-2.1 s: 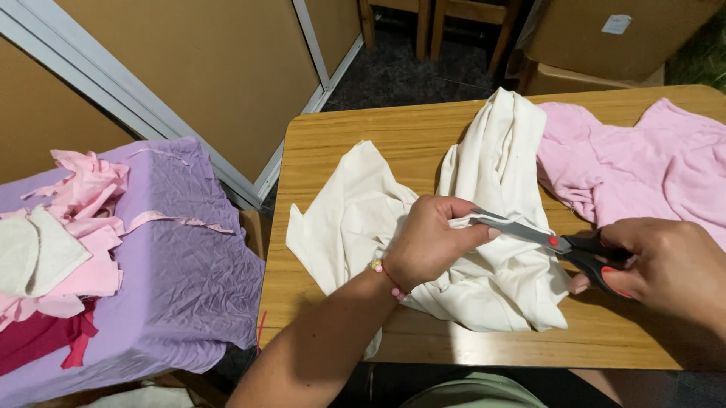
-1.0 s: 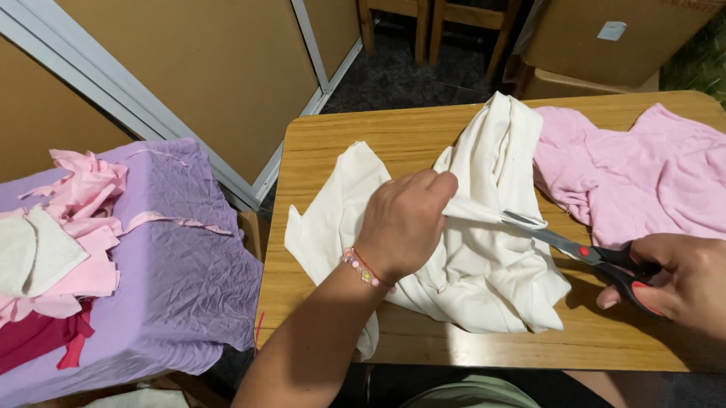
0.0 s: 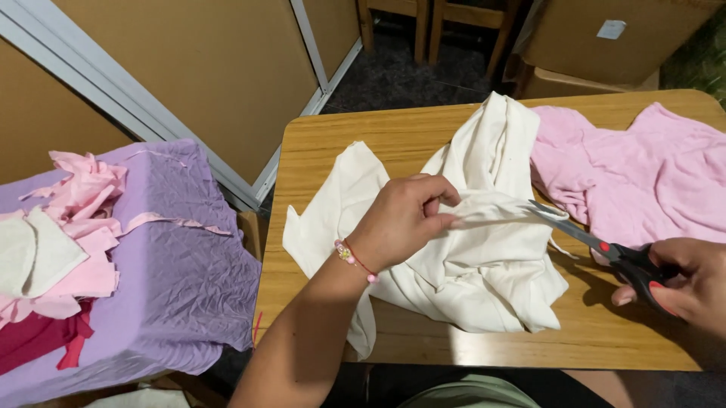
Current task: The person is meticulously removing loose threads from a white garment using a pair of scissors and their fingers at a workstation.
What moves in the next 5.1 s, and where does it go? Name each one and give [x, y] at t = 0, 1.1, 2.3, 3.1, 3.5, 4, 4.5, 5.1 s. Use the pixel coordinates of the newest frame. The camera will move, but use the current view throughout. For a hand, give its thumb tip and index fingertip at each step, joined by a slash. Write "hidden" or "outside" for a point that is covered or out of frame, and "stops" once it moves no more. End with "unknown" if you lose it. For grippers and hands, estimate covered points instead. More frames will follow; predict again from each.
black and red scissors: [608, 249] [604, 252] [601, 253] [595, 253] [592, 253] [582, 255] [561, 254] [564, 251]
left hand: [456, 215]/[453, 205] [456, 219]/[451, 208] [455, 221]/[453, 223] [440, 182]/[444, 187] [477, 229]/[478, 207] [484, 223]/[481, 220] [485, 225]/[484, 222] [485, 230]/[481, 226]
right hand: [613, 297]/[643, 290] [609, 299]/[655, 296] [606, 298]/[646, 299] [603, 300]/[647, 294] [599, 297]/[635, 291] [593, 300]/[632, 288] [580, 306]/[609, 274] [595, 291]/[600, 270]

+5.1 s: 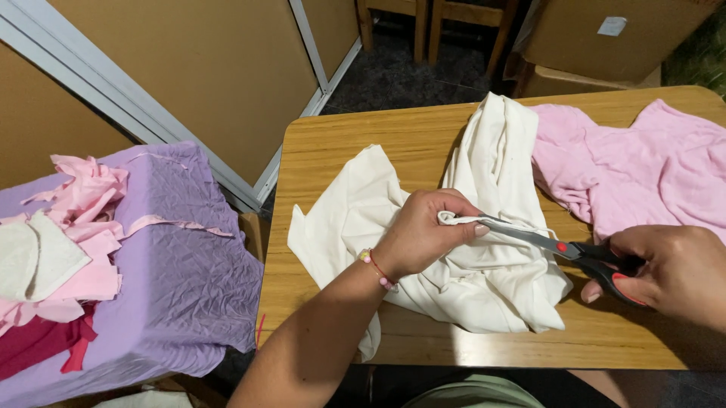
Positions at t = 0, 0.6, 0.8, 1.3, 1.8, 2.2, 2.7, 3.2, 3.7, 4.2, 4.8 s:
black and red scissors: [566, 249] [551, 242] [561, 241] [550, 242] [559, 245] [551, 242] [545, 242] [546, 244] [560, 240] [556, 241] [551, 242]
left hand: [487, 229]/[483, 225] [488, 234]/[487, 230] [485, 226]/[476, 223] [485, 236]/[486, 230] [481, 226]/[478, 227] [483, 228]/[482, 230] [481, 228]/[488, 224] [479, 229]/[487, 223] [472, 213]/[470, 207] [477, 218]/[478, 209] [478, 216]/[477, 212]
right hand: [599, 289]/[603, 268] [590, 279]/[605, 266] [592, 281]/[595, 261] [578, 283]/[608, 263] [581, 289]/[597, 260] [583, 280]/[586, 255] [573, 286]/[594, 260] [575, 288]/[600, 265] [579, 284]/[599, 265] [589, 282]/[590, 272] [579, 283]/[594, 259]

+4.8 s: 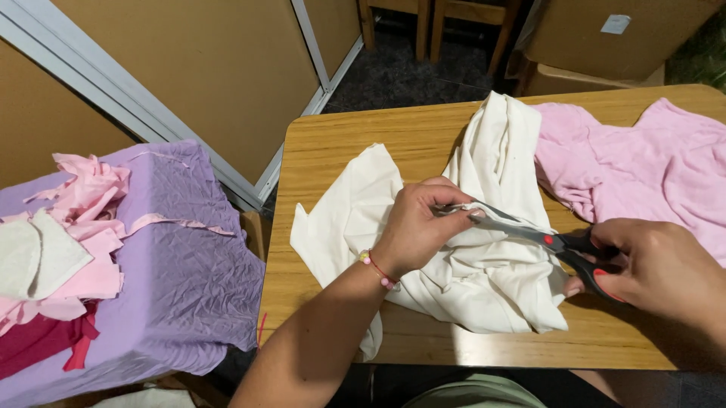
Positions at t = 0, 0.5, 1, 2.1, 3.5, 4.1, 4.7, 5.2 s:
black and red scissors: [554, 241] [550, 238] [540, 235] [608, 171] [724, 78] [633, 263] [581, 273] [570, 270]
white garment: [463, 238] [462, 238] [461, 241] [475, 231] [499, 192] [479, 213] [471, 215] [473, 214]
left hand: [480, 215]/[479, 212] [478, 214]/[478, 209] [477, 220]/[478, 217] [469, 205]/[477, 171] [522, 224]/[516, 221] [498, 226]/[504, 196] [500, 238]/[506, 201] [512, 240]/[511, 173]
right hand: [581, 283]/[596, 258] [600, 273]/[602, 256] [580, 273]/[586, 255] [596, 215]/[622, 231] [644, 88]/[665, 93] [710, 321]/[656, 330] [642, 321]/[615, 345] [619, 323]/[611, 334]

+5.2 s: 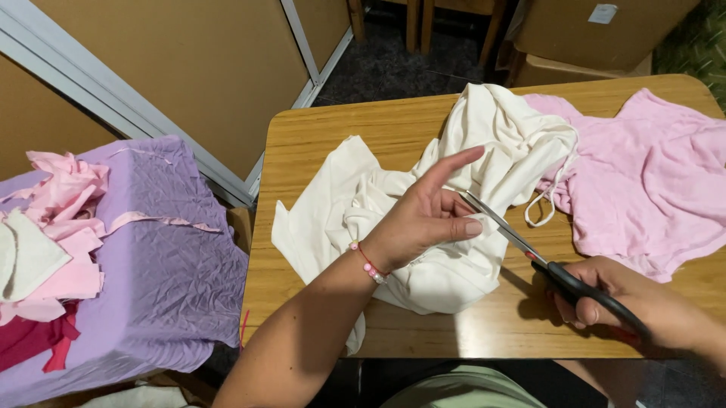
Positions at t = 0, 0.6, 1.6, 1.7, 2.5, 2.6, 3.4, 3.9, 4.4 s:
black and red scissors: [538, 261] [525, 265] [619, 172] stops
white garment: [445, 206] [442, 202] [429, 206] [428, 206] [425, 201] [421, 209] [436, 202] [443, 195] [441, 196]
left hand: [481, 231]/[482, 165] [489, 247]/[490, 238] [408, 157]/[415, 148] [411, 157]/[417, 149] [354, 135]/[366, 119] [365, 134]/[372, 116] [449, 176]/[446, 176] [472, 200]/[471, 200] [471, 196]/[471, 205]
right hand: [583, 311]/[580, 322] [571, 316]/[562, 323] [634, 196]/[661, 202] [586, 196]/[598, 190] [580, 129]/[566, 103] [521, 176]/[504, 157] [476, 180]/[470, 175] [498, 186]/[492, 184] [488, 193]/[491, 197]

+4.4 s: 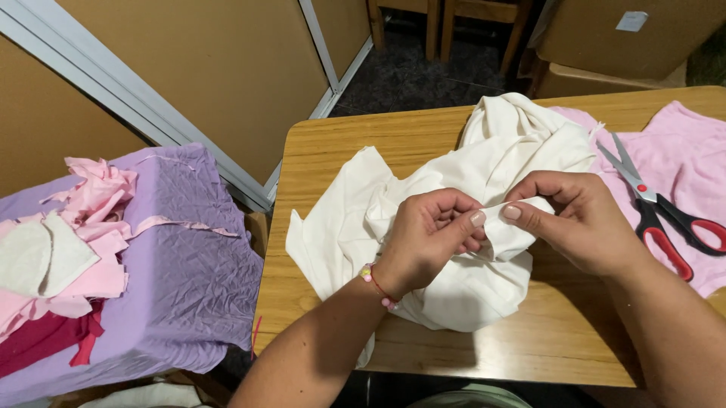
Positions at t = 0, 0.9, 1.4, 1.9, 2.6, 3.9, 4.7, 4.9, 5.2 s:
right hand: [504, 211]/[507, 215] [486, 213]/[477, 211] [497, 220]/[494, 212] [492, 218]/[502, 216] [515, 207]/[516, 201] [498, 220]/[494, 205] [522, 203]/[514, 204] [530, 203]/[509, 185] [490, 224]/[490, 204]

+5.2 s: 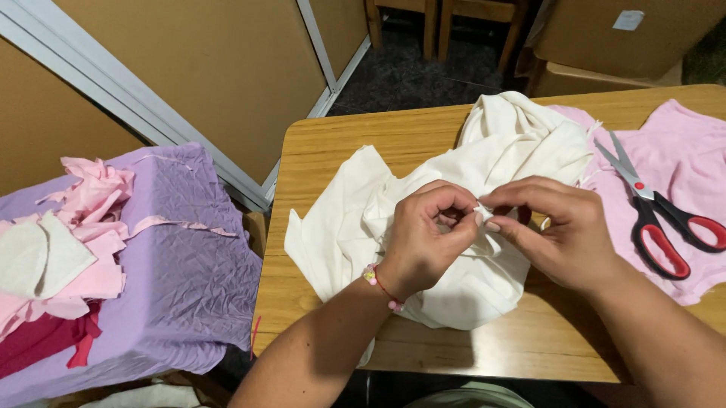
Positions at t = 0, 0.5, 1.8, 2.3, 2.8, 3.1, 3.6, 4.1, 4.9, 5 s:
left hand: [476, 216]/[477, 222] [481, 212]/[477, 215] [475, 220]/[473, 223] [477, 231]/[479, 231] [481, 229]/[485, 220] [476, 226]/[475, 225] [477, 222]/[475, 227] [482, 221]/[484, 225] stops
right hand: [488, 222]/[488, 202] [498, 213]/[501, 209] [500, 210]/[502, 213] [499, 220]/[500, 225] [505, 212]/[481, 180] [497, 214]/[497, 218] [499, 213]/[500, 220] [501, 209]/[491, 199] [498, 218]/[495, 212] [495, 221]/[494, 215]

